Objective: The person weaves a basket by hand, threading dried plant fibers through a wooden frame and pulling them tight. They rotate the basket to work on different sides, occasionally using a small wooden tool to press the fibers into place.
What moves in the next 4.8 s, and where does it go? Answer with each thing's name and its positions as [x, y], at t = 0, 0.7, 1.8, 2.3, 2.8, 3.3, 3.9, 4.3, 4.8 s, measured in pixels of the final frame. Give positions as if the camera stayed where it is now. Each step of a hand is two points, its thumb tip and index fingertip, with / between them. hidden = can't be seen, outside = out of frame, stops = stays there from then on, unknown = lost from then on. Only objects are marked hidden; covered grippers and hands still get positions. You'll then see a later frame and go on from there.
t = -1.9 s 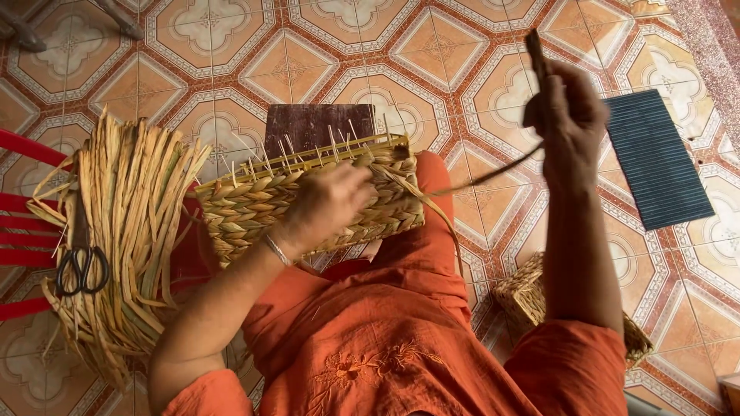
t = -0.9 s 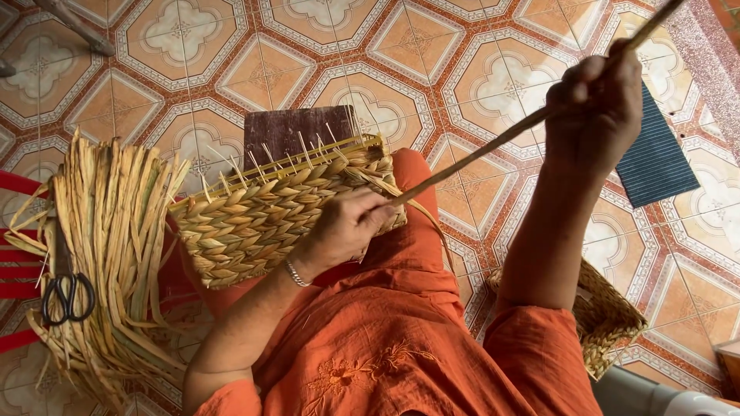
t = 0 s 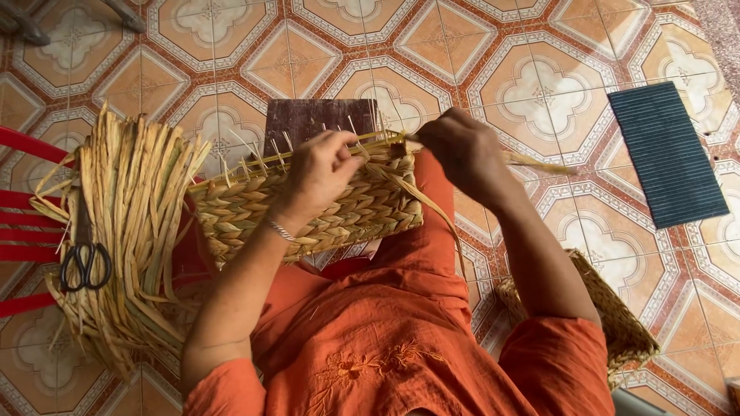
partly woven basket on a yellow frame: [306, 203] [302, 206] [310, 207] [304, 205] [306, 204] [305, 205] [302, 207] [305, 211] [304, 218]
long dried fiber strand: [486, 155] [444, 153] [553, 158] [495, 158] [438, 197] [417, 171] [445, 177] [421, 131] [389, 122]
left hand: [361, 157]/[359, 143] [366, 174]/[364, 173] [389, 174]/[392, 159] [390, 160]/[377, 167] [385, 135]/[378, 134] [388, 157]/[375, 139] [389, 146]/[385, 133] [392, 168]/[387, 156] [391, 168]/[390, 163]
right hand: [418, 136]/[417, 135] [373, 162]/[388, 159] [388, 154]/[390, 154] [392, 154]/[394, 148] [404, 152]/[419, 149] [414, 194]/[417, 180] [463, 183]/[463, 186] [412, 166]/[408, 159] [398, 178]/[405, 158]

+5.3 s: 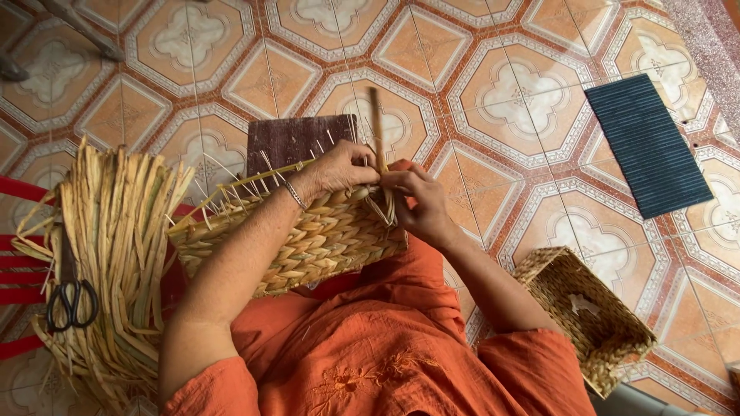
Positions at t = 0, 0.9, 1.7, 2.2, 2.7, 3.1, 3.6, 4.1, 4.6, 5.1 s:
partly woven basket on a yellow frame: [291, 235] [292, 229] [291, 226] [295, 226] [292, 223] [295, 219] [290, 225] [292, 221] [291, 222] [325, 213]
long dried fiber strand: [379, 150] [386, 186] [392, 173] [412, 148] [445, 125] [452, 138] [452, 151] [470, 164] [405, 172] [330, 163]
left hand: [379, 180]/[379, 176] [375, 166]/[368, 168] [384, 168]/[392, 155] [368, 176]/[382, 150] [374, 160]/[364, 162] [357, 132]/[342, 113] [377, 157]/[372, 168] [380, 157]/[382, 162] [383, 162]/[368, 177] [247, 180]/[249, 190]
right hand: [388, 186]/[385, 178] [388, 175]/[380, 169] [401, 149]/[397, 153] [436, 134]/[430, 135] [444, 122]/[444, 134] [454, 137]/[449, 137] [524, 143]/[558, 137] [412, 151]/[409, 144] [406, 165]/[404, 176] [398, 155]/[402, 158]

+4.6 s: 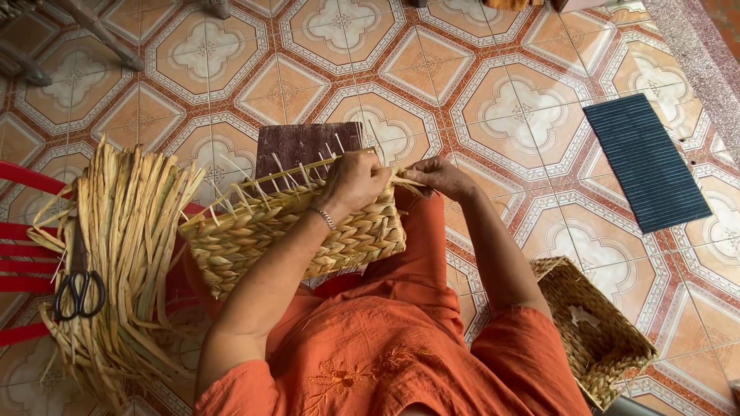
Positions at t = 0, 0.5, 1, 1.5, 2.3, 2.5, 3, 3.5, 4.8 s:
partly woven basket on a yellow frame: [294, 225] [328, 215] [303, 226] [292, 233] [301, 225] [302, 222] [306, 218] [295, 228] [302, 224]
long dried fiber strand: [407, 180] [335, 167] [309, 213] [361, 191] [366, 181] [376, 194] [371, 187] [365, 188] [319, 287]
left hand: [385, 170]/[370, 184] [255, 179]/[256, 189] [228, 223]/[232, 219] [246, 231]/[246, 217] [248, 231]/[239, 234] [257, 208]/[250, 208] [260, 210]/[252, 202] [273, 234]/[273, 222] [264, 244]/[250, 232]
right hand: [408, 174]/[406, 184] [401, 162]/[405, 165] [362, 205]/[381, 194] [300, 208]/[302, 201] [298, 203]/[311, 200] [298, 221]/[316, 221] [298, 247]/[307, 246] [306, 220]/[319, 214] [266, 207]/[246, 193]

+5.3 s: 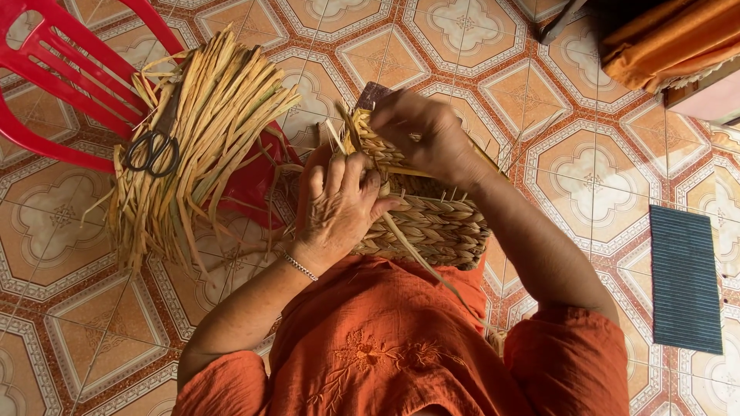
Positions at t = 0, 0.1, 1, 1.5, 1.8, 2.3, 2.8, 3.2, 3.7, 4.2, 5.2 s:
long dried fiber strand: [414, 254] [421, 264] [429, 251] [431, 248] [431, 252] [441, 258] [445, 246] [440, 250] [437, 249] [445, 249] [324, 185]
left hand: [397, 207]/[372, 177] [402, 211]/[371, 178] [346, 175]/[324, 148] [364, 182]/[355, 161] [367, 183]/[359, 162] [372, 180]/[381, 167] [374, 175]/[418, 131] [388, 180]/[415, 139] [375, 170]/[366, 126] [403, 185]/[396, 183] [367, 166]/[374, 167]
right hand: [383, 136]/[373, 128] [399, 125]/[392, 127] [386, 165]/[384, 174] [391, 165]/[378, 162] [385, 170]/[367, 159] [447, 141]/[458, 127] [409, 188]/[420, 169] [404, 192]/[411, 175] [411, 193]/[426, 194] [438, 215]/[430, 195] [436, 178]/[460, 194]

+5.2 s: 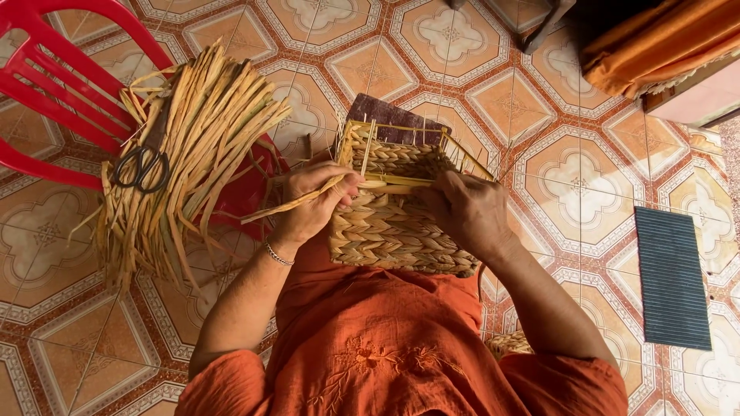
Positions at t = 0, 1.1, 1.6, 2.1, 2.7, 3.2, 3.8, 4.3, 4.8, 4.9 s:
long dried fiber strand: [312, 196] [354, 208] [352, 207] [346, 218] [347, 220] [344, 225] stops
left hand: [354, 177]/[361, 178] [423, 179]/[439, 178] [392, 126]/[398, 121] [352, 97]/[358, 86] [361, 177]/[361, 182] [352, 197]/[351, 188] [349, 192]/[356, 184] [363, 179]/[362, 170] [362, 177]/[360, 167] [360, 171]/[359, 163]
right hand: [422, 187]/[445, 202] [401, 183]/[438, 170] [397, 213]/[385, 177] [384, 219]/[373, 183] [375, 225]/[370, 186] [380, 228]/[369, 191] [378, 225]/[369, 188] [385, 218]/[376, 179] [376, 219]/[373, 184] [382, 216]/[373, 181]

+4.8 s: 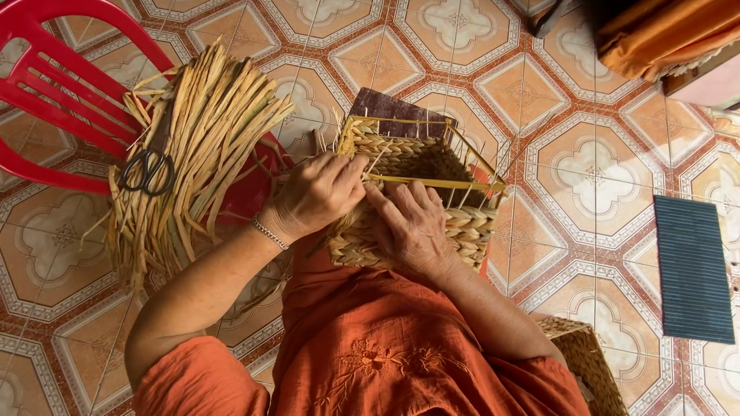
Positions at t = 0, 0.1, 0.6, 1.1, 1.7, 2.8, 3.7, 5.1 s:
long dried fiber strand: [341, 224] [340, 223] [343, 220] [353, 210] hidden [274, 145] [353, 302] [347, 296]
left hand: [359, 175]/[356, 164] [356, 168]/[355, 160] [355, 170]/[355, 161] [360, 159]/[362, 155] [398, 137]/[396, 148] [363, 182]/[370, 169] [364, 205]/[363, 202] [345, 199]/[335, 190]
right hand: [373, 216]/[368, 181] [379, 212]/[368, 178] [378, 214]/[369, 179] [370, 224]/[366, 186] [380, 214]/[381, 198] [381, 214]/[373, 204] [389, 181]/[381, 178] [365, 158]/[367, 159]

